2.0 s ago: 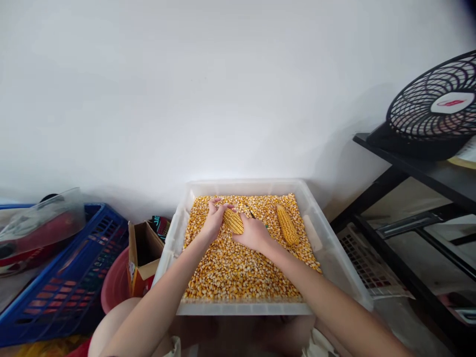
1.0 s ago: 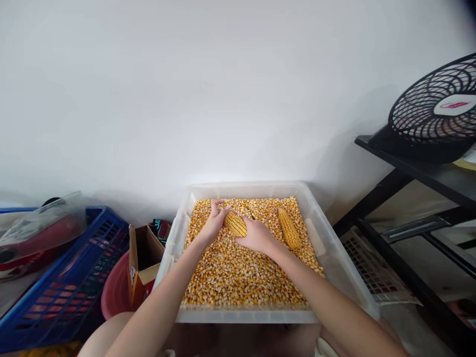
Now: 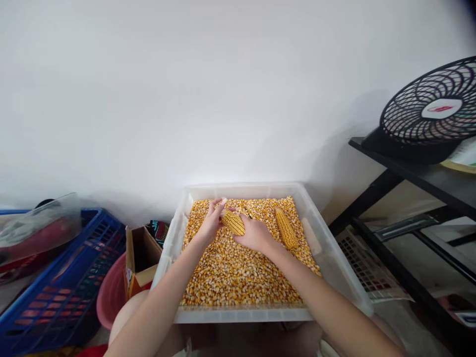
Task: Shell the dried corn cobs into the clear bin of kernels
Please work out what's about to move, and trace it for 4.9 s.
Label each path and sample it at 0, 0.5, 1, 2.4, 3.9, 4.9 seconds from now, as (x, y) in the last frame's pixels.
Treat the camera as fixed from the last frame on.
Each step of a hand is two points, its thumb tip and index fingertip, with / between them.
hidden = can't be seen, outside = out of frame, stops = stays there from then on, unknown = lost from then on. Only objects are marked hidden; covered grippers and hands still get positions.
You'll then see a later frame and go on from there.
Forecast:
left hand: (226, 205)/(224, 201) (226, 208)/(218, 207) (228, 207)/(220, 201) (221, 206)/(225, 208) (227, 216)/(230, 219) (229, 209)/(226, 213)
right hand: (235, 235)/(238, 219) (238, 236)/(238, 217) (238, 233)/(239, 211) (241, 225)/(232, 209) (245, 222)/(231, 215) (246, 224)/(242, 209)

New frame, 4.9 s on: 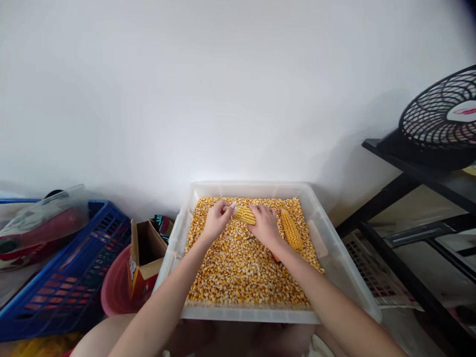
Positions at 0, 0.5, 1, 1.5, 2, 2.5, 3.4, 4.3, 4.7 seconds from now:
dried yellow corn cob: (247, 216) (246, 216) (248, 204) (240, 214) (241, 219) stops
left hand: (236, 207)/(233, 211) (233, 203)/(236, 208) (244, 217)/(244, 205) (246, 229)/(243, 216) (243, 231)/(240, 219) (244, 230)/(242, 221) stops
right hand: (251, 223)/(248, 207) (255, 220)/(244, 207) (265, 202)/(266, 188) (251, 209)/(246, 197) (248, 210)/(242, 206) (249, 210)/(243, 205) (248, 214)/(244, 206) stops

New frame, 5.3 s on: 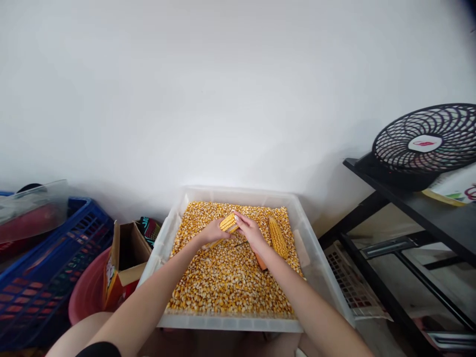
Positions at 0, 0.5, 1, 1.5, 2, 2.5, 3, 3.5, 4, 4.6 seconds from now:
dried yellow corn cob: (229, 223) (230, 224) (232, 226) (234, 229) (236, 233) (234, 231) (235, 232) stops
left hand: (233, 237)/(232, 228) (232, 237)/(233, 228) (233, 238)/(232, 228) (235, 242)/(233, 230) (234, 248)/(235, 234) stops
right hand: (236, 219)/(233, 212) (240, 218)/(235, 214) (238, 216)/(234, 215) (241, 223)/(236, 217) (243, 230)/(238, 223) (241, 229)/(237, 221) (243, 230)/(237, 222) (242, 230)/(238, 224) stops

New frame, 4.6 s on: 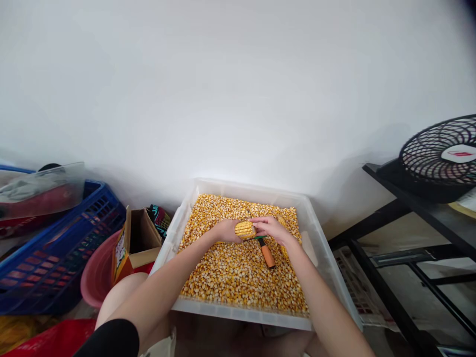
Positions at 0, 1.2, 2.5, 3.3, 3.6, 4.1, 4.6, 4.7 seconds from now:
dried yellow corn cob: (245, 229) (245, 231) (243, 223) (229, 214) (230, 215) (230, 217) (233, 218) (233, 218)
left hand: (241, 243)/(241, 230) (240, 244)/(241, 231) (243, 235)/(240, 224) (240, 209)/(235, 203) (242, 213)/(234, 202) (242, 215)/(237, 204) (246, 220)/(242, 208) (246, 220)/(242, 208)
right hand: (254, 225)/(249, 222) (253, 227)/(248, 224) (250, 214)/(245, 214) (257, 222)/(256, 223) (254, 214)/(249, 213) stops

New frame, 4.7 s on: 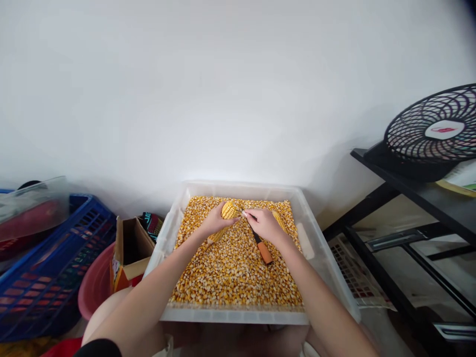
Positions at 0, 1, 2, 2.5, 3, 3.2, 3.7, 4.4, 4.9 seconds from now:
dried yellow corn cob: (225, 219) (214, 236) stops
left hand: (238, 219)/(233, 208) (232, 229)/(229, 225) unknown
right hand: (246, 215)/(241, 218) (241, 221)/(240, 228) (238, 222)/(237, 230) (239, 222)/(239, 230) (242, 216)/(241, 224) (243, 216)/(242, 222) (243, 217)/(242, 223) (243, 220)/(245, 230) (241, 219)/(241, 228)

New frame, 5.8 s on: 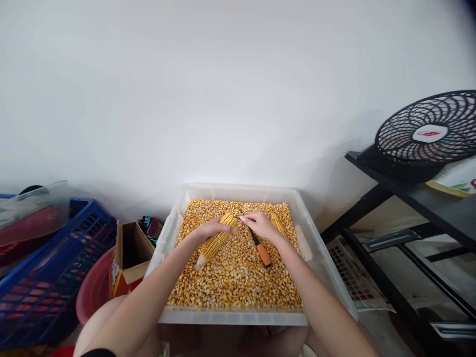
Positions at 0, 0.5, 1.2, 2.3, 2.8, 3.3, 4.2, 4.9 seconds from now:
dried yellow corn cob: (217, 239) (217, 239) (217, 232) (222, 227) (219, 239) (217, 235) (219, 241) (217, 245)
left hand: (234, 232)/(236, 225) (233, 229)/(232, 224) (234, 227)/(227, 213) (231, 229)/(222, 221) (233, 227)/(224, 224) (231, 227)/(226, 218) (231, 232)/(226, 228) (230, 233)/(227, 235)
right hand: (242, 219)/(239, 225) (238, 221)/(238, 229) (243, 216)/(241, 222) (238, 222)/(238, 231) (245, 215)/(244, 221) (240, 218)/(238, 225) (239, 222)/(239, 230) (234, 230)/(234, 235)

